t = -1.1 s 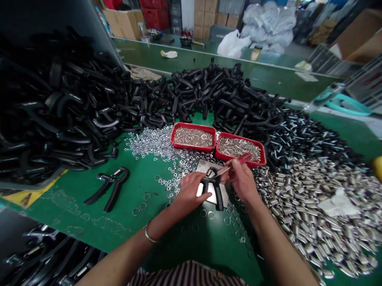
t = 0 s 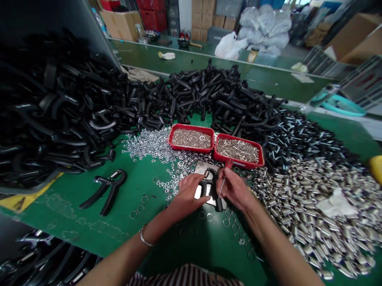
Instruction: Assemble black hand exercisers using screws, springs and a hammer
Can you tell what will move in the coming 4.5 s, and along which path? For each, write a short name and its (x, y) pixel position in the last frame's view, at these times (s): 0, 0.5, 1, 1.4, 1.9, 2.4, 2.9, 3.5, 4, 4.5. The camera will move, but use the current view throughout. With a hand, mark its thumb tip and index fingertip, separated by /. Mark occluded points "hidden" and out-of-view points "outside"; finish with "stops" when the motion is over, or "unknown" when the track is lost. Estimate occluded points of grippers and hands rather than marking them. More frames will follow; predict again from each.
red-handled screwdriver: (226, 172) (227, 179) (219, 176) (215, 174) (221, 173) (228, 178) (223, 175) (223, 177) (241, 173) (253, 182)
left hand: (207, 196)/(207, 176) (208, 196)/(206, 176) (207, 195)/(206, 176) (207, 195)/(206, 176) (207, 195)/(206, 176) (208, 194)/(206, 176) (208, 194)/(206, 176) (208, 194)/(207, 176) (208, 194)/(207, 176) (189, 139)/(190, 141)
right hand: (225, 169)/(219, 176) (220, 180)/(218, 176) (217, 176)/(215, 173) (212, 175)/(212, 175) (217, 174)/(216, 175) (223, 178)/(220, 176) (217, 175)/(215, 174) (216, 178)/(213, 177) (237, 176)/(233, 171) (227, 159)/(223, 157)

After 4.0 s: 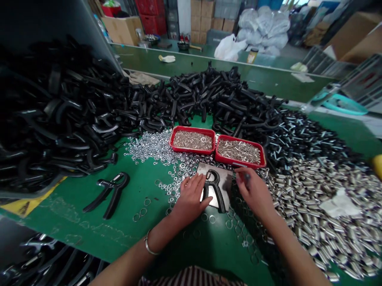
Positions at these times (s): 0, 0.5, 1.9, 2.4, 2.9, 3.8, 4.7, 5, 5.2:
red-handled screwdriver: (242, 176) (256, 187) stops
left hand: (210, 196)/(208, 178) (190, 142)/(190, 144) (203, 171)/(206, 171) (211, 170)/(213, 170) (212, 173)/(214, 171) (212, 172)/(212, 173) stops
right hand: (239, 178)/(234, 173) (228, 161)/(224, 159) (209, 142)/(210, 143) (226, 182)/(227, 182) (217, 184)/(216, 186) (212, 183)/(211, 184) (214, 186)/(213, 187) stops

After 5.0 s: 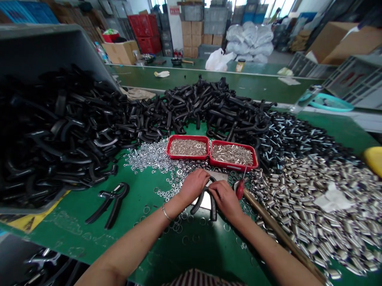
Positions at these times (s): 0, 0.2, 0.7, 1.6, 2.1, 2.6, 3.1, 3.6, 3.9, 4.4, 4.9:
left hand: (209, 178)/(208, 179) (209, 178)/(209, 179) (209, 178)/(209, 179) (208, 178)/(208, 179) (204, 180)/(205, 181) (208, 177)/(208, 179) (210, 177)/(210, 179) (213, 180)/(213, 182) (212, 181)/(212, 181) (202, 183)/(205, 177) (195, 181)/(198, 180)
right hand: (211, 189)/(210, 191) (209, 189)/(209, 190) (208, 190)/(208, 191) (208, 189)/(207, 189) (223, 195)/(219, 192) (256, 204)/(254, 193) (216, 208)/(210, 203) (210, 207)/(204, 203) (210, 206)/(204, 202) (209, 205)/(210, 193) (215, 209)/(210, 207)

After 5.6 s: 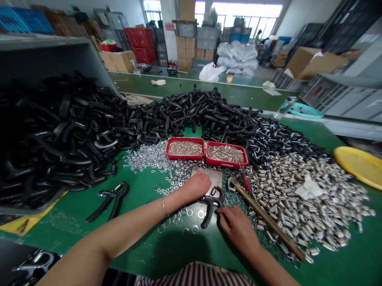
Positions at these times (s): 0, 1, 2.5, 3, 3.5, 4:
black hand exerciser: (213, 203) (206, 187) stops
wooden-handled claw hammer: (264, 216) (264, 212) (230, 203) (229, 201) (233, 199) (243, 213)
left hand: (207, 184)/(207, 186) (173, 176)/(174, 176) (168, 180)/(169, 179) (173, 180)/(173, 178) (181, 177)/(182, 174) (180, 173)/(179, 172)
right hand: (223, 215)/(218, 213) (246, 196)/(244, 190) (219, 186)/(216, 180) (217, 181)/(213, 178) (219, 182)/(218, 188) (238, 206)/(234, 203)

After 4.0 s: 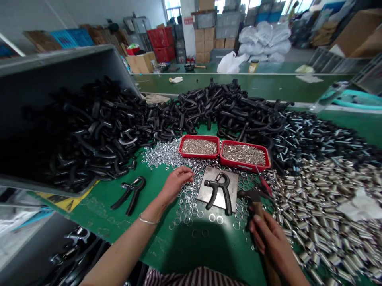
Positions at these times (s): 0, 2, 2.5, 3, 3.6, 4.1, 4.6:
wooden-handled claw hammer: (261, 223) hidden hidden hidden (251, 215) (251, 217) (252, 218)
left hand: (191, 172)/(191, 171) (189, 179)/(196, 181) (192, 175)/(193, 175) (194, 169)/(193, 169) (197, 156)/(198, 154) (194, 144)/(193, 146) (225, 177)/(224, 180)

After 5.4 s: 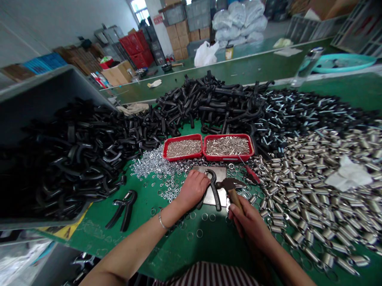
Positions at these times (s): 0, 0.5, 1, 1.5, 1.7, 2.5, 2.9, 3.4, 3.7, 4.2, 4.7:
wooden-handled claw hammer: (239, 212) (240, 213) (241, 214) (240, 214) (240, 213) (240, 213) (240, 214) (242, 216) (240, 214) (240, 215) (242, 225)
left hand: (209, 182)/(209, 183) (208, 184)/(210, 181) (208, 184)/(209, 182) (208, 186)/(211, 183) (208, 185)/(210, 182) (209, 184)/(209, 185) (209, 184)/(209, 185) (207, 185)/(208, 183) (207, 182)/(208, 181) (211, 196)/(210, 197) (203, 204)/(207, 199)
right hand: (231, 205)/(231, 206) (232, 204)/(230, 202) (231, 205)/(229, 199) (231, 205)/(229, 201) (231, 205)/(230, 205) (231, 205)/(230, 204) (230, 205)/(229, 201) (230, 204)/(228, 200) (230, 203)/(228, 198) (229, 203)/(227, 200) (241, 197)/(238, 189)

